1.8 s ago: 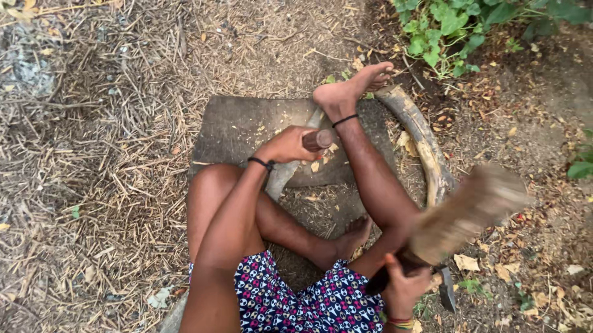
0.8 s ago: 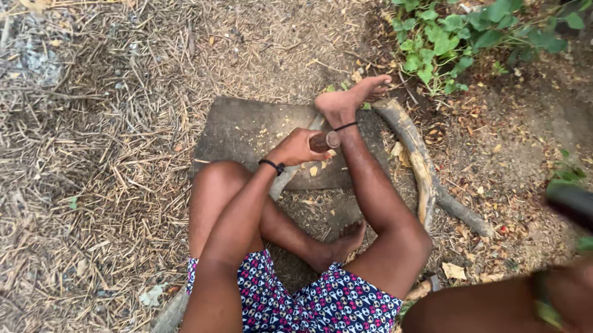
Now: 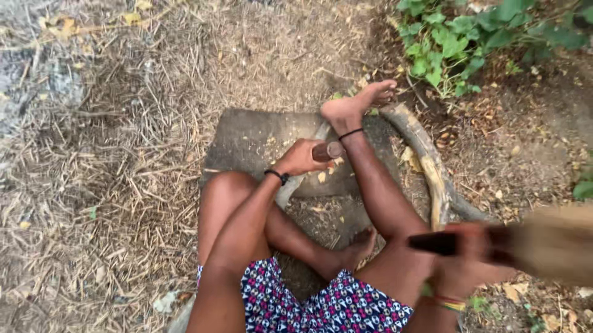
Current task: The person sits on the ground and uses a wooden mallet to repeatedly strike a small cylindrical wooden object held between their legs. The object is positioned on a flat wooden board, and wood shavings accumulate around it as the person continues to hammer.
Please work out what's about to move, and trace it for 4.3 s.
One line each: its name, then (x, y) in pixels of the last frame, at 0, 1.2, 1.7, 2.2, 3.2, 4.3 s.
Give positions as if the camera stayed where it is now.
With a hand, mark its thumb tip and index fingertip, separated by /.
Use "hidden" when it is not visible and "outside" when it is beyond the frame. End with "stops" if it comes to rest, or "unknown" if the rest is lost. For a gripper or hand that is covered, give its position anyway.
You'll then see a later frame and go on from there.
wooden mallet with dark handle: (528, 245) (563, 255) (359, 147) (544, 280) (382, 219) (405, 239)
chisel with round wooden handle: (323, 153) (320, 152) (316, 136) (319, 155) (288, 118) (329, 159)
left hand: (331, 166)/(324, 152) (329, 166)/(326, 154) (323, 158)/(324, 145) (329, 167)/(325, 153) (307, 131)/(303, 126) (331, 173)/(330, 160)
right hand: (407, 169)/(429, 162) (401, 78)/(398, 95) (366, 204)/(385, 186) (400, 115)/(415, 120) (364, 263)/(370, 254) (379, 277)/(386, 276)

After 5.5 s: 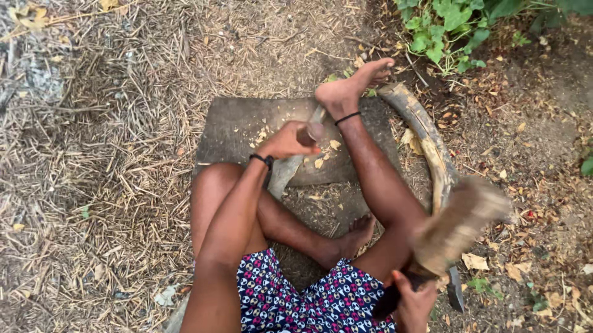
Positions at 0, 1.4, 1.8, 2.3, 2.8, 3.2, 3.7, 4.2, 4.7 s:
wooden mallet with dark handle: (448, 236) (534, 293) (439, 202) (354, 122) (545, 235) (577, 162) (400, 184) (375, 173) (355, 165)
chisel with round wooden handle: (308, 136) (315, 125) (306, 116) (307, 117) (312, 138) (312, 132) (315, 140) (314, 130) (314, 140)
left hand: (318, 150)/(316, 137) (327, 140)/(322, 125) (320, 130)/(313, 120) (320, 138)/(316, 114) (325, 149)/(314, 137) (323, 149)/(314, 137) (326, 151)/(317, 137) (322, 147)/(313, 135) (323, 158)/(318, 140)
right hand: (395, 270)/(407, 269) (384, 63)/(381, 74) (383, 58)/(382, 75) (363, 178)/(386, 162) (380, 68)/(393, 81) (377, 55)/(377, 71) (391, 224)/(428, 203) (379, 55)/(379, 74) (358, 219)/(375, 204)

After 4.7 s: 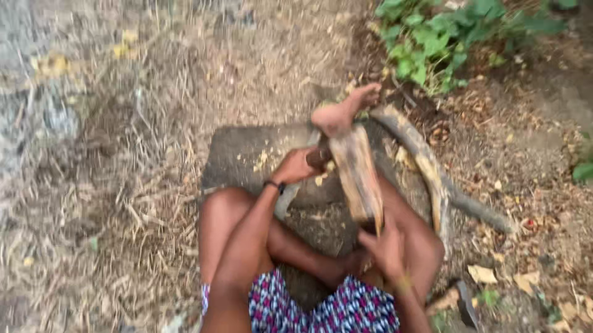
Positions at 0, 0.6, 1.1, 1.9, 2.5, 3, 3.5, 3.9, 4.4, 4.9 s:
wooden mallet with dark handle: (357, 180) (357, 182) (358, 184) (423, 229) (405, 227) (426, 231) (563, 248) (524, 195) (417, 208) (394, 195)
chisel with round wooden handle: (317, 157) (314, 156) (314, 160) (313, 151) (320, 157) (302, 135) (316, 153) (317, 152) (313, 158) (317, 158)
left hand: (325, 174)/(320, 158) (322, 171)/(314, 159) (323, 170)/(320, 154) (323, 161)/(318, 148) (327, 171)/(325, 159) (316, 148)/(314, 138) (323, 166)/(319, 152) (325, 166)/(320, 153) (323, 170)/(319, 156) (325, 174)/(317, 161)
right hand: (361, 232)/(378, 217) (364, 81)/(371, 97) (368, 233)/(385, 215) (403, 269)/(406, 272) (393, 269)/(398, 265) (401, 270)/(409, 271) (373, 79)/(371, 92) (361, 104)/(376, 105) (385, 255)/(407, 236) (352, 82)/(370, 96)

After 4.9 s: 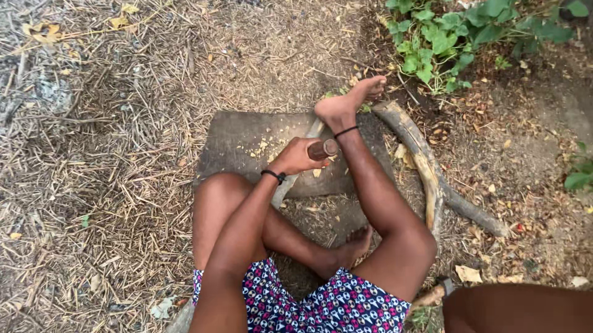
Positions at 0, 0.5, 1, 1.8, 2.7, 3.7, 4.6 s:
wooden mallet with dark handle: (396, 191) (378, 180) (375, 192) (371, 210) hidden hidden (395, 204)
chisel with round wooden handle: (321, 150) (326, 147) (318, 151) (320, 157) (321, 156) (320, 153) (278, 127)
left hand: (328, 166)/(321, 154) (329, 169)/(331, 157) (323, 168)/(320, 155) (327, 169)/(324, 156) (324, 169)/(322, 155) (323, 168)/(320, 157) (294, 134)/(287, 128)
right hand: (361, 76)/(378, 91) (372, 240)/(393, 220) (359, 76)/(383, 90) (369, 259)/(383, 241) (344, 68)/(388, 85) (386, 80)/(384, 92) (373, 248)/(385, 237)

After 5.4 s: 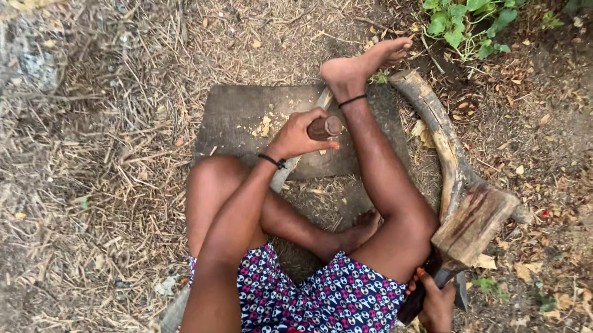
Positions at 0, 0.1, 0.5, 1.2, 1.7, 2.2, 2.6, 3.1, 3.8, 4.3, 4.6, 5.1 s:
wooden mallet with dark handle: (465, 236) (467, 237) (467, 232) (468, 229) (468, 232) (467, 231) (463, 235) (455, 234) stops
chisel with round wooden handle: (322, 129) (321, 125) (311, 125) (290, 108) (311, 126) (316, 131) (291, 111) (295, 117) (295, 119) (295, 112) (297, 116) (301, 118)
left hand: (337, 146)/(327, 121) (336, 141)/(324, 120) (324, 131)/(314, 115) (307, 108)/(296, 101) (327, 138)/(322, 123) (327, 141)/(322, 127) (308, 116)/(300, 108) (311, 125)/(304, 114) (314, 128)/(308, 117) (311, 121)/(304, 112) (312, 123)/(305, 112) (313, 128)/(308, 118)
right hand: (420, 270)/(420, 271) (420, 271)/(419, 272) (422, 267)/(420, 267) (423, 263)/(422, 264) (425, 264)/(423, 266) (426, 262)/(423, 263) (426, 262)/(421, 263) (424, 261)/(420, 266) (424, 259)/(419, 264) stops

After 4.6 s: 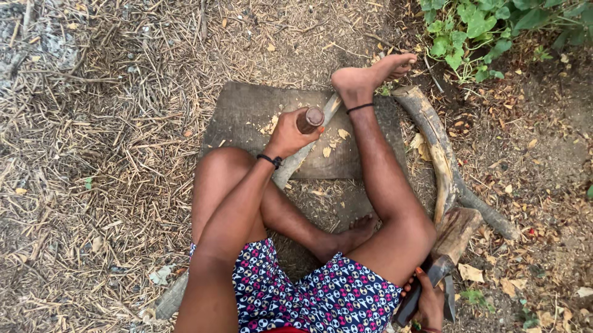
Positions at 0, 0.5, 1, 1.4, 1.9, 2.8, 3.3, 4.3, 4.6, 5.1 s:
wooden mallet with dark handle: (450, 245) (450, 244) (453, 243) (565, 270) (357, 125) (550, 153) (402, 155) (396, 192) (394, 194) (403, 198)
chisel with round wooden handle: (309, 121) (312, 124) (316, 124) (314, 118) (316, 123) (324, 128) (312, 124) (331, 136) (327, 120) (318, 109)
left hand: (323, 130)/(317, 119) (324, 134)/(320, 124) (327, 136)/(323, 125) (328, 131)/(322, 115) (330, 139)/(325, 125) (332, 145)/(327, 131) (326, 133)/(318, 122) (341, 156)/(337, 130) (343, 140)/(333, 111) (338, 116)/(325, 100)
right hand: (419, 269)/(413, 275) (419, 267)/(414, 274) (419, 268)/(417, 271) (517, 250)/(547, 252) (382, 179)/(406, 163) (455, 168)/(470, 171) (384, 214)/(407, 206) (379, 243)/(396, 237) (375, 246)/(393, 239) (375, 246)/(393, 243)

